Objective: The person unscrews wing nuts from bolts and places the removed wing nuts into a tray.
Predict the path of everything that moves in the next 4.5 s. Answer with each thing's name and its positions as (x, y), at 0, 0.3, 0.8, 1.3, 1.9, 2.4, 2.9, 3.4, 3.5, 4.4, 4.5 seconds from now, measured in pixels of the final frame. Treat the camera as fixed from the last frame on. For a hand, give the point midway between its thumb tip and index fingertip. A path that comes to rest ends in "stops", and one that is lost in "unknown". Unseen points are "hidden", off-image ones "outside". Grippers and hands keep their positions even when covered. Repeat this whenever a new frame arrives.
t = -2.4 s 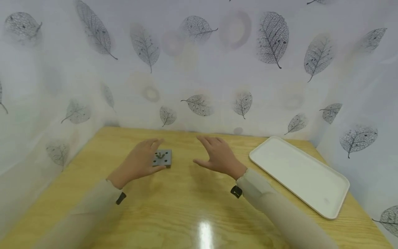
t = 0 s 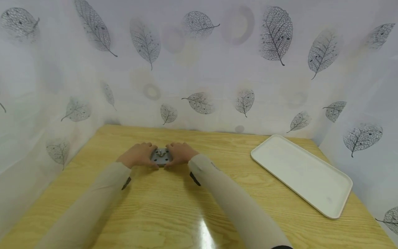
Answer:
gray square plate with bolt: (162, 157) (161, 157) (161, 157) (161, 157) (163, 156) (168, 155) (176, 155) (187, 157) (189, 158) (200, 162) (201, 162)
metal wing nut: (161, 154) (161, 154) (161, 154) (161, 153) (163, 153) (168, 152) (176, 152) (187, 154) (189, 155) (202, 160) (203, 160)
left hand: (157, 158) (157, 159) (157, 160) (157, 160) (159, 160) (162, 158) (170, 157) (181, 159) (183, 159) (195, 162) (196, 162)
right hand: (165, 157) (165, 157) (166, 159) (166, 159) (167, 158) (172, 157) (180, 156) (192, 158) (194, 158) (202, 165) (203, 165)

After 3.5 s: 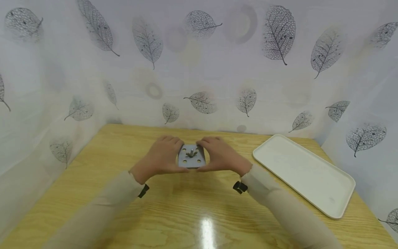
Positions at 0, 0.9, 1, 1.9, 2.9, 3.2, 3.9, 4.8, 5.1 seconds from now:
gray square plate with bolt: (192, 157) (202, 161) (203, 162) (203, 162) (209, 149) (210, 148) (209, 145) (209, 147) (208, 148)
metal wing nut: (192, 154) (204, 159) (205, 159) (207, 160) (215, 150) stops
left hand: (185, 159) (197, 161) (198, 161) (200, 162) (212, 146) (216, 148) (217, 145) (217, 148) (215, 149)
right hand: (196, 158) (204, 165) (205, 165) (203, 166) (207, 156) (208, 151) (211, 152) (206, 155) (206, 154)

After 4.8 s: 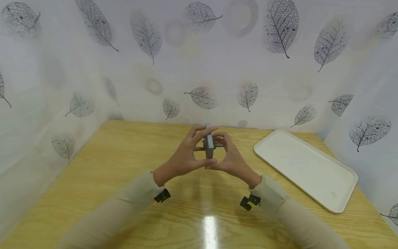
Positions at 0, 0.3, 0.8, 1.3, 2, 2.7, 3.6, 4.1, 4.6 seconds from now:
gray square plate with bolt: (209, 143) (208, 144) (205, 149) (208, 152) (210, 152) stops
metal wing nut: (216, 145) (215, 145) (211, 149) (215, 152) (217, 152) stops
left hand: (217, 144) (215, 145) (212, 148) (215, 152) (217, 154) stops
right hand: (207, 151) (206, 150) (215, 150) (216, 153) stops

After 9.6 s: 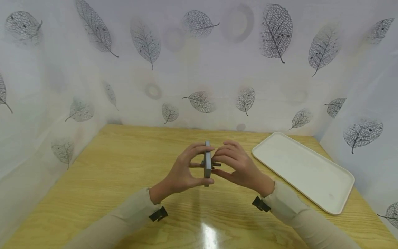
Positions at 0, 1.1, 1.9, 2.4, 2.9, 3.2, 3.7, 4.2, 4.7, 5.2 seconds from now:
right hand: (212, 167) (214, 166) (213, 172) (212, 165) (211, 169) (212, 173) (214, 171) (213, 171) (214, 175) (215, 169)

